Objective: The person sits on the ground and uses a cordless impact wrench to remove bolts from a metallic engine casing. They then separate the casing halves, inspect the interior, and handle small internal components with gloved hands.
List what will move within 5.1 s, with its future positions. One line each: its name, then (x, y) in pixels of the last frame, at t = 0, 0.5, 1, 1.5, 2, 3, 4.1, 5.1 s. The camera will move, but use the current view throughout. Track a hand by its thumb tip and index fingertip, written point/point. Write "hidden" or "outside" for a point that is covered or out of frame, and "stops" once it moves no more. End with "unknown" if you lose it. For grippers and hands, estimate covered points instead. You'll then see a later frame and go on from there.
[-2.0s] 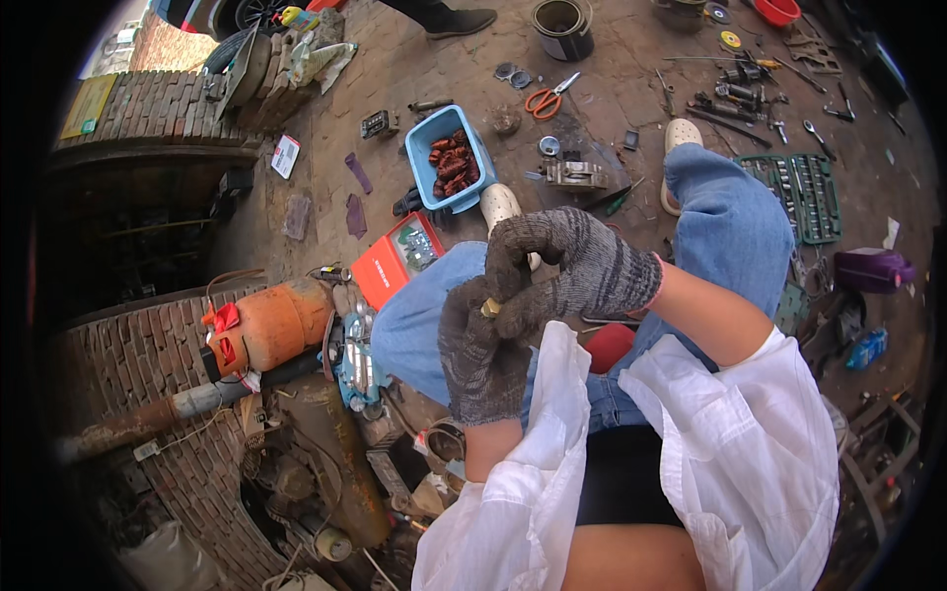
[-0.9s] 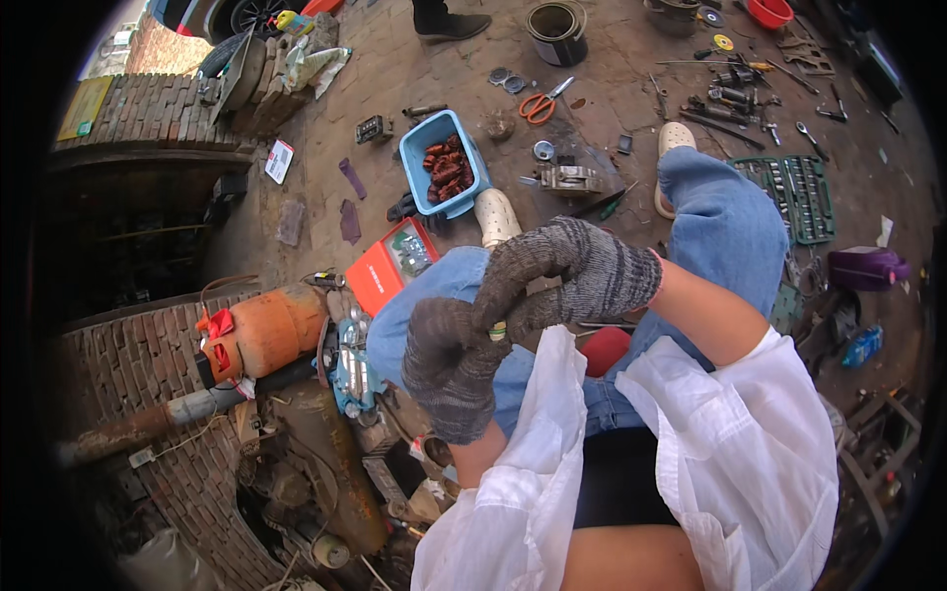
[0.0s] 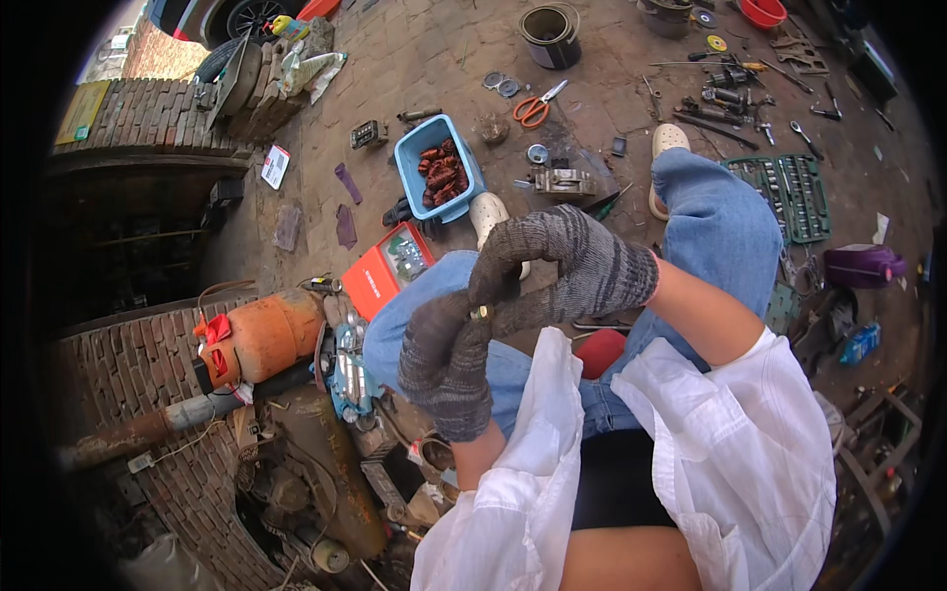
cordless impact wrench: hidden (603, 291) (603, 291) (603, 291) (603, 291) (603, 287) (586, 277) (609, 257)
left hand: (479, 323)/(458, 302) (478, 288)/(467, 272) (433, 145)/(432, 133) (490, 198)/(478, 183) (484, 202)/(470, 187) (496, 188)/(488, 170) (476, 188)/(470, 173) (565, 186)/(529, 190)
right hand: (507, 326)/(487, 292) (504, 274)/(486, 228) (615, 160)/(612, 155) (581, 44)/(581, 38) (632, 139)/(626, 140) (623, 295)/(625, 276) (590, 293)/(600, 277) (597, 261)/(595, 252)

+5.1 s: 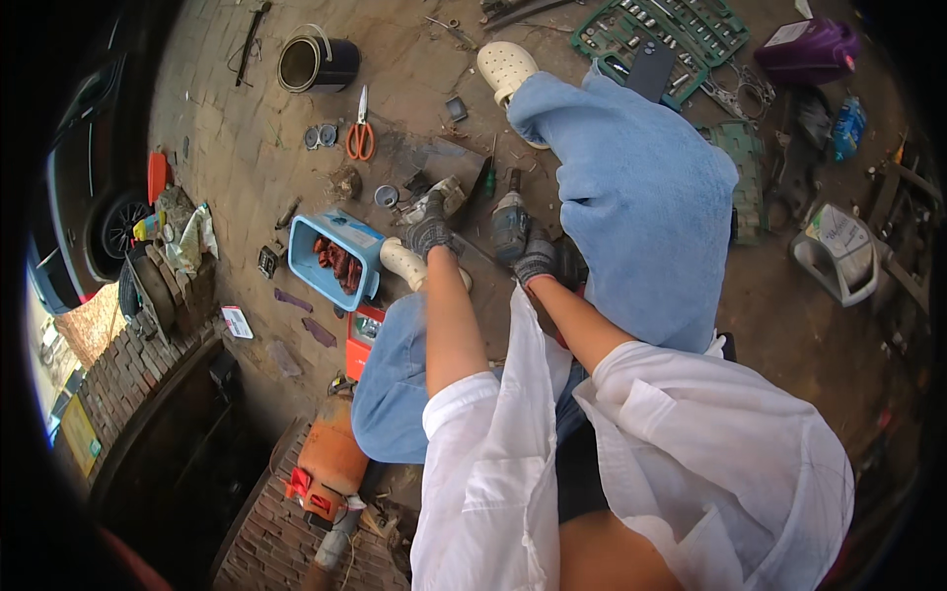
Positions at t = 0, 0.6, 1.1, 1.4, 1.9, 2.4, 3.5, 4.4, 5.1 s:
metal engine casing: (436, 202) (447, 231) (447, 232) (450, 230) (461, 226) (447, 214) (443, 198) (445, 193) (452, 180)
cordless impact wrench: (516, 236) (517, 218) (508, 220) (508, 220) (513, 216) (511, 217) (423, 350) (406, 361) (383, 357)
left hand: (432, 194)/(411, 216) (438, 248)/(444, 237) (427, 247)/(425, 249) (416, 230)/(411, 240) (439, 235)/(445, 239) (444, 239)/(426, 232) (455, 204)/(451, 210) (475, 198)/(464, 187) (484, 189)/(481, 180)
right hand: (519, 227)/(512, 217) (516, 235)/(524, 220) (516, 228)/(532, 212) (521, 225)/(534, 208) (526, 222)/(534, 205) (527, 226)/(542, 208) (515, 209)/(508, 194) (481, 227)/(486, 220) (458, 237)/(468, 222)

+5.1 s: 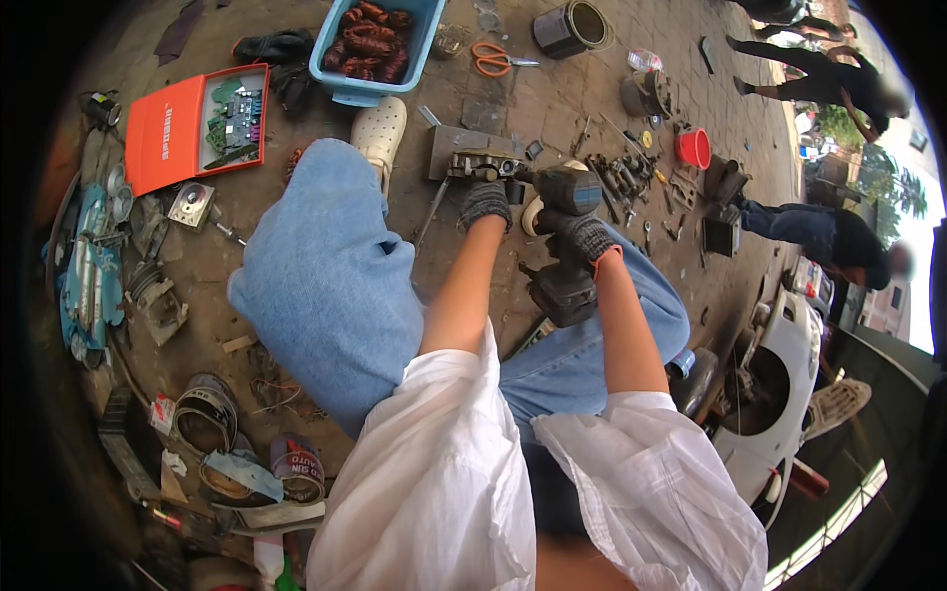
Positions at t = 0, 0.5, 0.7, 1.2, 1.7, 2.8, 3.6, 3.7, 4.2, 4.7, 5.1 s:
metal engine casing: (482, 164) (484, 166) (484, 164) (485, 166) (482, 170) (471, 169) (467, 193) stops
cordless impact wrench: (567, 222) (575, 220) (571, 219) (568, 235) (546, 270) (509, 272) (654, 311) (659, 317) (638, 317) (568, 255) (486, 268)
left hand: (494, 198)/(492, 191) (500, 203)/(494, 195) (495, 199)/(492, 190) (494, 191)/(489, 186) (485, 201)/(480, 195) (473, 213)/(472, 205) (533, 149)/(552, 150) (564, 168)/(590, 168) (542, 178)/(549, 167) (473, 159)/(464, 144) (445, 166)/(435, 155)
right hand: (540, 217)/(542, 218) (553, 211)/(551, 213) (546, 216)/(548, 217) (542, 224)/(546, 216) (518, 264)/(531, 244) (491, 257)/(496, 255) (641, 309)/(628, 265) (648, 309)/(636, 273) (624, 310)/(619, 268) (536, 235)/(545, 225) (469, 252)/(476, 252)

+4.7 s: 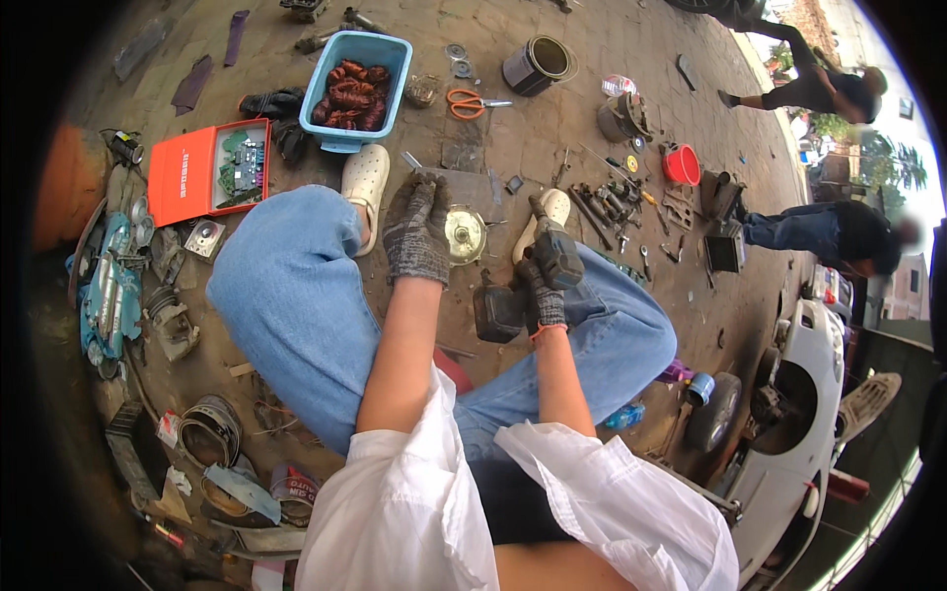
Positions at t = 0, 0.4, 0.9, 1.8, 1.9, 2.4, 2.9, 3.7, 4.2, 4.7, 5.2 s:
metal engine casing: (462, 235) (462, 235) (462, 235) (448, 250) (447, 249) (467, 236) (475, 225) (609, 118) (623, 128) (611, 139) (574, 143)
cordless impact wrench: (540, 275) (475, 302) (461, 268) stops
left hand: (428, 187)/(421, 175) (413, 199)/(405, 190) (488, 254)/(485, 244) (410, 246)/(395, 247) (413, 243)/(412, 245) (449, 223)/(454, 229) (502, 260)/(490, 238) (589, 111)/(589, 112) (608, 151)/(604, 124) (594, 141)/(591, 122) (555, 134)/(548, 138)
right hand: (516, 264)/(525, 254) (461, 289)/(468, 289) (499, 262)/(488, 262) (513, 164)/(510, 168) (498, 215)/(501, 216) (464, 250)/(484, 242) (494, 229)/(484, 234) (629, 152)/(634, 140) (662, 155)/(658, 140) (673, 156)/(645, 145) (626, 156)/(604, 136)

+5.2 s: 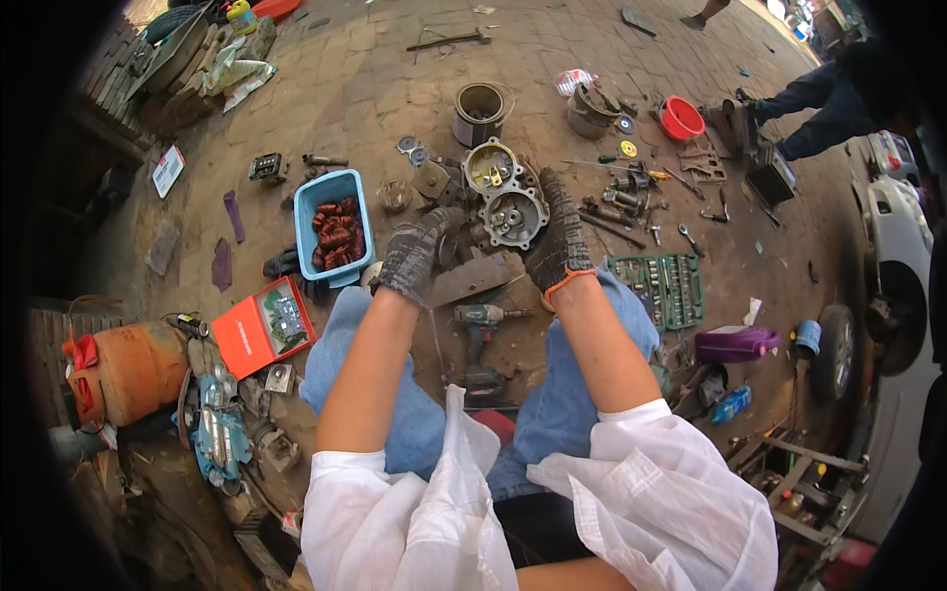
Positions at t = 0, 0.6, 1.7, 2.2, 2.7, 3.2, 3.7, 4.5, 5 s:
metal engine casing: (494, 195) (486, 190) (483, 185) (480, 184) (484, 187) (475, 188) (469, 193) (460, 211) (464, 211)
left hand: (454, 209)/(459, 211) (452, 208)/(455, 207) (449, 208)/(451, 205) (446, 208)/(445, 197) (449, 225)/(426, 175) (445, 222)/(420, 176) (447, 211)/(414, 173) (435, 226)/(406, 174) (439, 230)/(413, 171)
right hand: (546, 178)/(516, 171) (505, 198)/(500, 195) (504, 199)/(504, 191) (509, 193)/(499, 190) (561, 172)/(493, 172) (554, 174)/(498, 168) (538, 188)/(497, 183) (534, 205)/(486, 180) (527, 195)/(481, 183)

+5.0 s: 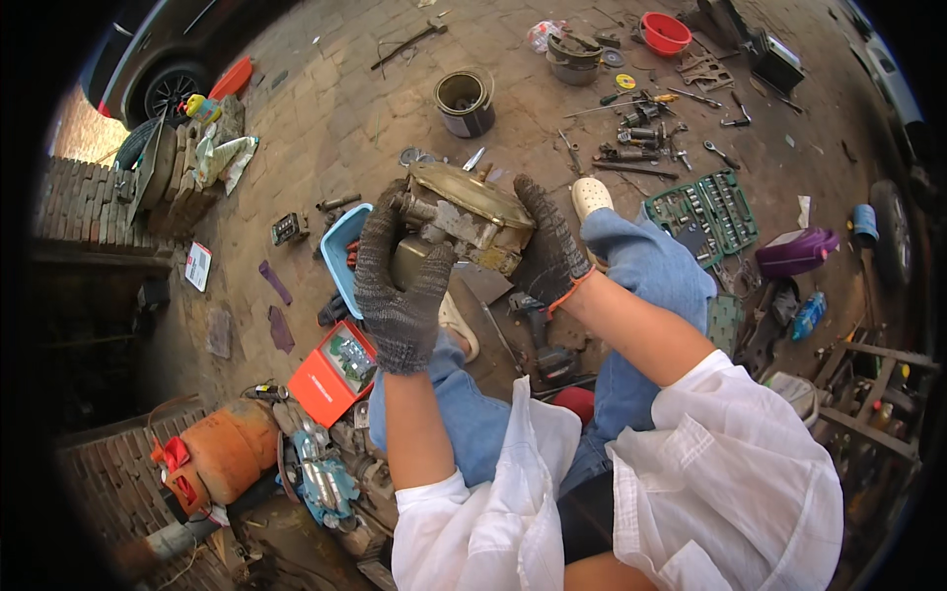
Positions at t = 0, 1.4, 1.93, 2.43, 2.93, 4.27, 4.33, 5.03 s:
metal engine casing: (465, 222) (511, 222) (502, 220) (507, 219) (522, 215) (495, 259) (494, 262) (498, 268)
left hand: (444, 251)/(397, 205) (466, 199)/(423, 199) (454, 193)/(424, 192) (459, 200)/(423, 191) (467, 211)/(429, 192) (309, 276)/(335, 250) (305, 281)/(326, 253) (318, 290)/(377, 259)
right hand: (523, 180)/(475, 183) (511, 200)/(482, 203) (522, 188)/(491, 193) (521, 168)/(497, 179) (537, 164)/(498, 178) (538, 178)/(497, 175) (537, 178)/(495, 184) (542, 199)/(490, 197)

